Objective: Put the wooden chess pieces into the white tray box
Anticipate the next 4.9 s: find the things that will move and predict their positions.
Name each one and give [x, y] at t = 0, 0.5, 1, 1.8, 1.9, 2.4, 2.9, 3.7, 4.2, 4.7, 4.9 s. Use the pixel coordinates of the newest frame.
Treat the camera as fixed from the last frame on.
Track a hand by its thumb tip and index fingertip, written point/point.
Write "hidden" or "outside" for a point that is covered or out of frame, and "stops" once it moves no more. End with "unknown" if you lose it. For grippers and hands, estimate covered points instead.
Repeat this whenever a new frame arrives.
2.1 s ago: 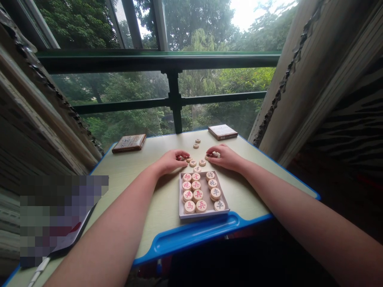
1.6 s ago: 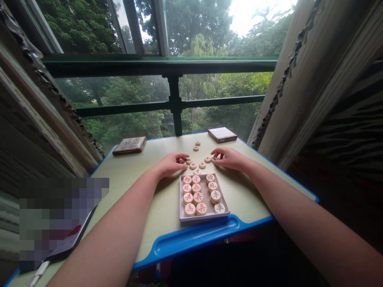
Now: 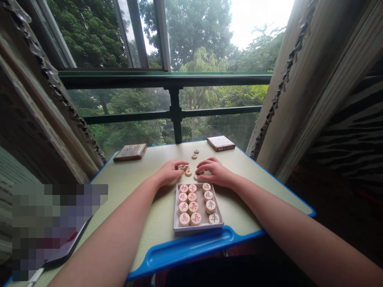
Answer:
round wooden chess piece: [197, 177] [198, 174] [198, 170] [213, 206] [212, 209] [213, 213] stops
round wooden chess piece: hidden hidden hidden [189, 172] [189, 172] [189, 172] [189, 172] [189, 172] [195, 172] [199, 183] [201, 186]
left hand: [183, 172]/[189, 165] [187, 170]/[186, 167] [185, 172]/[187, 168] [185, 173]/[188, 168] [185, 173]/[188, 167] [184, 173]/[188, 168] [184, 173]/[187, 168] [187, 173]/[187, 168] [199, 175]/[197, 169] [201, 187]/[206, 180] [202, 189]/[207, 181]
right hand: [198, 176]/[195, 173] [199, 176]/[197, 172] [200, 179]/[198, 174] [214, 215]/[212, 204] [214, 219]/[212, 207] [215, 223]/[213, 212] [216, 223]/[212, 212] [218, 190]/[218, 192] [215, 158]/[210, 157] [216, 159]/[211, 161] [215, 158]/[210, 161]

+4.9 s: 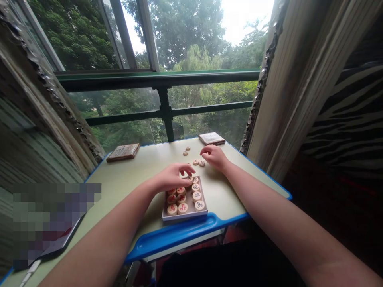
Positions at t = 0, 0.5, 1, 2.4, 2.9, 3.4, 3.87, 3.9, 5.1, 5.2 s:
left hand: [190, 182]/[195, 175] [189, 184]/[195, 176] [188, 183]/[190, 179] [190, 186]/[191, 183] [189, 182]/[192, 183] [190, 185]/[189, 183] [190, 183]/[188, 180] stops
right hand: [204, 154]/[200, 156] [204, 155]/[200, 157] [203, 158]/[201, 160] [202, 160]/[201, 161] stops

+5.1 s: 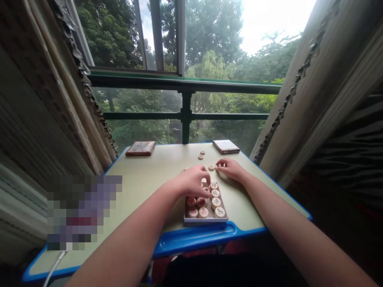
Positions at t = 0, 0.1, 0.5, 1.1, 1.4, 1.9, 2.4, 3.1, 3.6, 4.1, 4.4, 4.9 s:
round wooden chess piece: [218, 168] [218, 168] [218, 167] [218, 161] [219, 155] [219, 156] [217, 157] [215, 169] [213, 167] [208, 164] [208, 165] [206, 179]
left hand: [211, 196]/[210, 187] [211, 193]/[211, 187] [209, 192]/[209, 190] [210, 193]/[210, 191] [209, 192]/[209, 189] [210, 192]/[210, 190] [210, 191]/[211, 190] [213, 176]/[212, 168] [213, 173]/[213, 165] [209, 168]/[207, 163] [210, 169]/[206, 164] [197, 172]/[200, 169]
right hand: [217, 167]/[216, 167] [217, 167]/[216, 167] [217, 163]/[217, 165] [218, 157]/[217, 162] [221, 154]/[218, 151] [222, 160]/[218, 153] [222, 156]/[217, 153] [217, 166]/[216, 166] [218, 167]/[216, 164] [212, 172]/[209, 163] [210, 171]/[209, 164] [211, 174]/[210, 174]

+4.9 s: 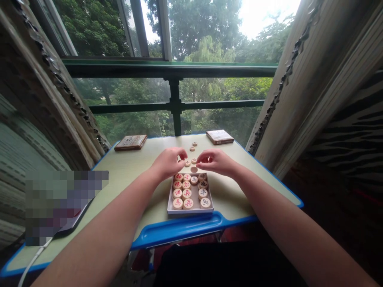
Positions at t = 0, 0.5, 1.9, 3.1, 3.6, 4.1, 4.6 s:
round wooden chess piece: [194, 169] [194, 164] [195, 157] [193, 179] [192, 176] stops
left hand: [185, 162]/[188, 159] [181, 162]/[187, 162] [192, 158]/[191, 155] [185, 157]/[185, 157] [177, 167]/[176, 169] [178, 174]/[174, 176] [176, 172]/[172, 174]
right hand: [198, 164]/[197, 164] [195, 164]/[191, 163] [195, 161]/[194, 156] [196, 180]/[193, 176] [215, 182]/[206, 176] [208, 179]/[206, 176] [203, 173]/[202, 172]

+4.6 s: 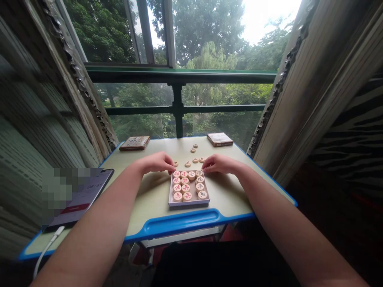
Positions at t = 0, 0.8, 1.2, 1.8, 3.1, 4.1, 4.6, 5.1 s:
round wooden chess piece: [196, 146] [196, 146] [196, 146] [196, 146] [199, 147] [187, 150] stops
left hand: [177, 171]/[173, 173] [173, 161]/[175, 161] [171, 166]/[177, 163] [174, 166]/[176, 160] [175, 162]/[180, 157] [188, 151]/[187, 153] [190, 150]/[191, 152] [189, 153]/[190, 154]
right hand: [203, 173]/[202, 172] [201, 161]/[200, 158] [201, 161]/[195, 157] [203, 161]/[200, 156] [199, 148]/[198, 147] [191, 154]/[186, 150] [191, 150]/[189, 147] [189, 156]/[189, 149]

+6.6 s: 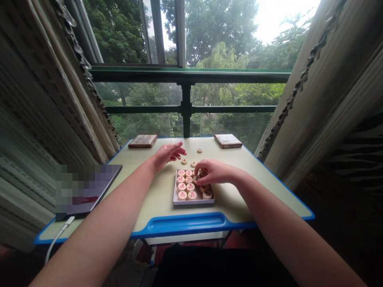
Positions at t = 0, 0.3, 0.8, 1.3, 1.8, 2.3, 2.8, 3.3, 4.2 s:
left hand: [184, 142]/[185, 152] [184, 143]/[187, 154] [184, 143]/[188, 155] [184, 142]/[188, 154] [184, 142]/[188, 155] [185, 143]/[189, 155] [186, 146]/[188, 155] [182, 157]/[186, 154] [184, 162]/[186, 156]
right hand: [198, 183]/[196, 177] [198, 183]/[196, 177] [200, 179]/[197, 180] [200, 182]/[211, 184] [199, 184]/[200, 187] [202, 183]/[197, 185] [203, 181]/[196, 184] [205, 169]/[196, 170] [210, 166]/[207, 160]

